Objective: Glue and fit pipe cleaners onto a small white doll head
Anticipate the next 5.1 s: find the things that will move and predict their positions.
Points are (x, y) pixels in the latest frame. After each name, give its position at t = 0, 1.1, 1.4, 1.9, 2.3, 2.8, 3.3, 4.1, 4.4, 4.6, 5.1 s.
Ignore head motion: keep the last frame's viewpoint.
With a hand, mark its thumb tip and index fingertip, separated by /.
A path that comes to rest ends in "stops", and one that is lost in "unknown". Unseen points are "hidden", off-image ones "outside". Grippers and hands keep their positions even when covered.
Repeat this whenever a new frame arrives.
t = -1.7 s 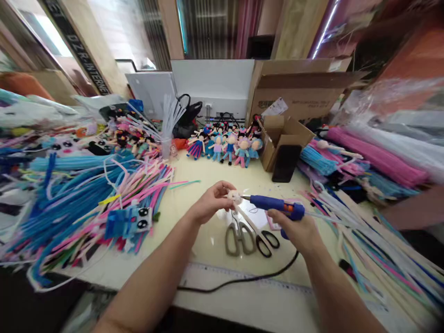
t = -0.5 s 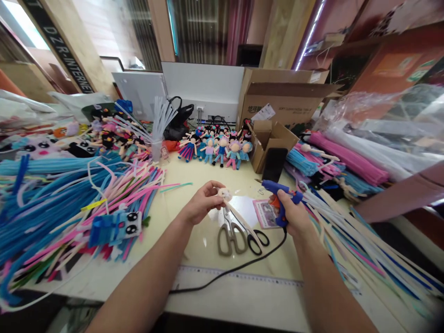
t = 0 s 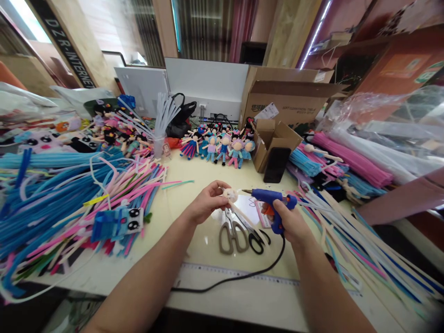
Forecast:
blue hot glue gun: (274, 199) (282, 209) stops
small white doll head with pipe cleaner: (230, 195) (226, 191) (221, 189) (222, 190) (223, 191) (229, 199) (232, 201) (234, 198) (235, 195) stops
left hand: (231, 201)/(229, 190) (226, 199)/(225, 187) (222, 196)/(220, 183) (221, 197)/(220, 183) (222, 198)/(221, 184) (229, 203)/(228, 192) (232, 206)/(231, 195) (233, 202)/(229, 192) (232, 202)/(233, 191) (233, 201)/(232, 191) (234, 202)/(236, 189)
right hand: (272, 199)/(264, 206) (273, 210)/(277, 210) (280, 224)/(285, 220) (251, 220)/(251, 219) (236, 203)/(240, 206) (239, 204)/(244, 206) (241, 201)/(246, 204) (240, 200)/(238, 199) (240, 198)/(241, 198) stops

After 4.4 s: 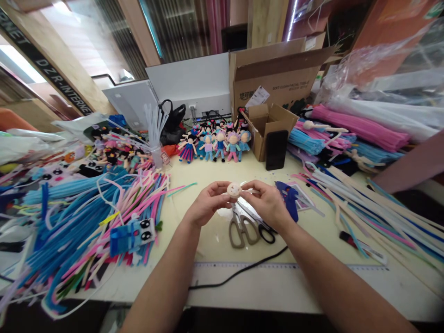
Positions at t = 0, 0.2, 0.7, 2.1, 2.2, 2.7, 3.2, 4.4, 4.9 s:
small white doll head with pipe cleaner: (234, 191) (233, 191) (234, 189) (230, 194) (230, 194) (232, 201) (233, 196) (231, 189) (228, 189)
left hand: (232, 198)/(232, 187) (233, 197)/(231, 187) (234, 198)/(235, 185) (229, 198)/(228, 188) (229, 199)/(228, 189) (232, 205)/(234, 196) (231, 195)/(229, 186) stops

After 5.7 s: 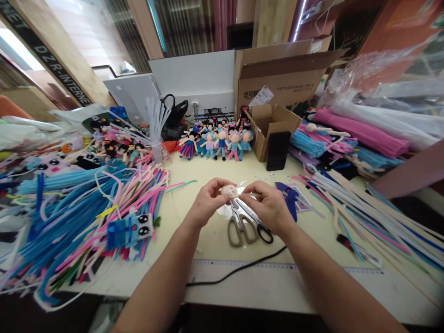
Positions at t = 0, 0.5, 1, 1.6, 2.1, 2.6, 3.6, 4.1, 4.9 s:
small white doll head with pipe cleaner: (230, 191) (232, 196) (233, 200) (233, 198) (233, 198) (232, 196) (232, 192) (231, 192) (228, 190)
left hand: (233, 197)/(232, 187) (238, 201)/(237, 192) (239, 204)/(239, 195) (237, 207)/(239, 194) (237, 205)/(239, 193) (237, 206)/(235, 192) (236, 198)/(235, 186) (238, 202)/(236, 185) (235, 195)/(233, 185)
right hand: (241, 196)/(244, 198) (241, 195)/(244, 197) (240, 197)/(242, 197) (240, 196)/(241, 197) (240, 197)/(242, 196) (240, 196)/(237, 193) (240, 192)/(237, 191) (241, 194)/(235, 191) (236, 196)/(233, 191)

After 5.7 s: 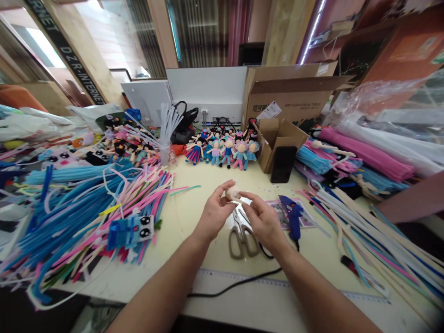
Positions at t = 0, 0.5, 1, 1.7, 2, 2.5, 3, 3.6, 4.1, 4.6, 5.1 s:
small white doll head with pipe cleaner: (232, 194) (233, 193) (234, 194) (237, 198) (238, 199) (237, 199) (238, 200) (238, 203) (237, 202) (241, 199) (239, 197)
left hand: (240, 204)/(234, 183) (238, 198)/(234, 185) (235, 195)/(236, 183) (237, 198)/(240, 189) (238, 200)/(243, 191) (239, 202)/(242, 191) (240, 201)/(237, 195) (245, 205)/(242, 198) (242, 207)/(241, 195) (244, 203)/(241, 195) (243, 202)/(238, 195)
right hand: (244, 205)/(239, 196) (247, 203)/(238, 195) (246, 206)/(240, 197) (246, 205)/(242, 199) (246, 205)/(242, 200) (244, 206)/(242, 200) (244, 206)/(247, 205) (244, 206)/(243, 201) stops

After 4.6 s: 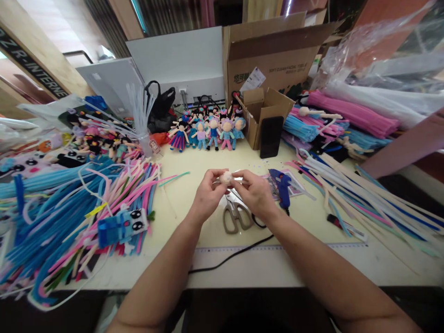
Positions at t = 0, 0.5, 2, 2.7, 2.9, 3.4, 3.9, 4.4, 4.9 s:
small white doll head with pipe cleaner: (227, 179) (225, 178) (224, 193) (226, 186) (228, 184) (231, 176) (226, 177) (223, 178) (225, 183)
left hand: (230, 182)/(227, 175) (229, 182)/(224, 175) (228, 198)/(228, 189) (229, 189)/(224, 182) (231, 191)/(228, 178) (229, 181)/(231, 168) (228, 181)/(226, 172) (224, 182)/(224, 173) (228, 186)/(228, 179)
right hand: (232, 182)/(231, 177) (230, 184)/(229, 180) (233, 192)/(225, 190) (233, 185)/(233, 184) (234, 183)/(233, 182) (235, 178)/(238, 177) (230, 182)/(234, 182) (230, 185)/(232, 183) (234, 184)/(235, 185)

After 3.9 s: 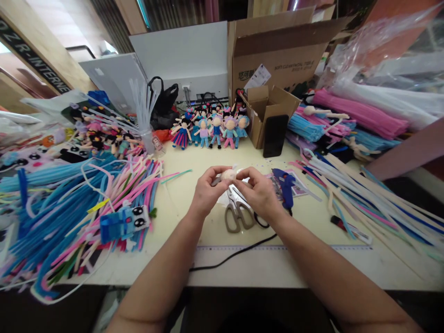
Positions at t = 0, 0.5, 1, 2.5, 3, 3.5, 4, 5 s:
small white doll head with pipe cleaner: (229, 176) (226, 177) (228, 182) (232, 176) (231, 177) (231, 176) (227, 177) (230, 185)
left hand: (232, 180)/(229, 170) (227, 181)/(227, 171) (232, 185)/(231, 178) (230, 183)/(234, 170) (231, 184)/(232, 170) (234, 184)/(234, 169) (232, 179)/(231, 170) (236, 189)/(238, 180)

